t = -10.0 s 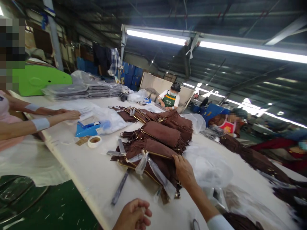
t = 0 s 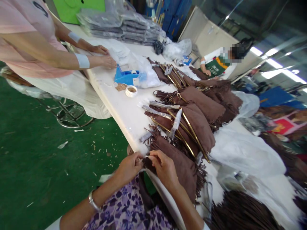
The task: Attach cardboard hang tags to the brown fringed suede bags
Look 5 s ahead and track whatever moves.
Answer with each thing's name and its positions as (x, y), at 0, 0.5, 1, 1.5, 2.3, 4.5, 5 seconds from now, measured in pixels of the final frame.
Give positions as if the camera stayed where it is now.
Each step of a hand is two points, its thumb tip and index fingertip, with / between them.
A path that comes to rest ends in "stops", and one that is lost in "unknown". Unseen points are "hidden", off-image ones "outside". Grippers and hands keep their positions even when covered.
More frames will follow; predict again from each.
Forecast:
cardboard hang tag with string: hidden hidden (166, 175) (162, 167) hidden (158, 172) hidden
left hand: (143, 163)/(144, 160) (142, 164)/(144, 164) (141, 164)/(146, 161) (143, 164)/(143, 163) (137, 167)/(139, 165) unknown
right hand: (153, 157)/(151, 157) (149, 165)/(147, 167) (152, 150)/(154, 153) (153, 151)/(154, 155) (147, 158)/(146, 161) (162, 142)/(159, 146) (154, 162)/(152, 165)

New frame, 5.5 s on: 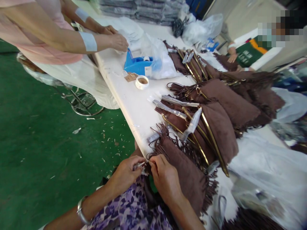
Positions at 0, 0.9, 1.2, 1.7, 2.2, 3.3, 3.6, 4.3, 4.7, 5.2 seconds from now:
cardboard hang tag with string: hidden hidden hidden hidden hidden (159, 183) (153, 178) (148, 177) (145, 169) (131, 166)
left hand: (142, 168)/(148, 162) (143, 164)/(144, 170) (144, 166)/(147, 171) (144, 164)/(144, 164) (140, 155)/(140, 159) (147, 164)/(147, 166) (145, 163)/(144, 165) (139, 165)/(144, 164) (143, 171)/(146, 158) (142, 172)/(143, 168)
right hand: (154, 163)/(151, 165) (152, 162)/(148, 166) (152, 163)/(148, 167) (153, 166)/(149, 164) (153, 164)/(148, 162) (152, 163)/(150, 165) (156, 161)/(153, 164) (152, 176)/(146, 175) (146, 172)/(141, 167) (144, 173)/(142, 170)

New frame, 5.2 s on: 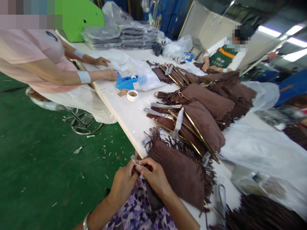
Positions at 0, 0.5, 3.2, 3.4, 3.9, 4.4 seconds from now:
brown fringed suede bag: (180, 171) (180, 171) outside outside outside (292, 220)
cardboard hang tag with string: (130, 165) (117, 164) hidden hidden hidden hidden
left hand: (140, 169)/(141, 166) (117, 165)/(118, 163) outside outside outside (217, 192)/(216, 190)
right hand: (140, 167)/(139, 166) (154, 170)/(153, 174) unknown

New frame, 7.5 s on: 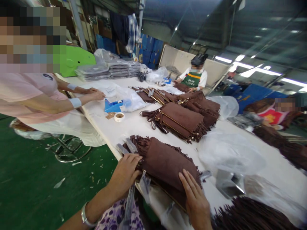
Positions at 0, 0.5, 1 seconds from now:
left hand: (138, 168)/(144, 159) (132, 174)/(137, 171) (130, 174)/(136, 168)

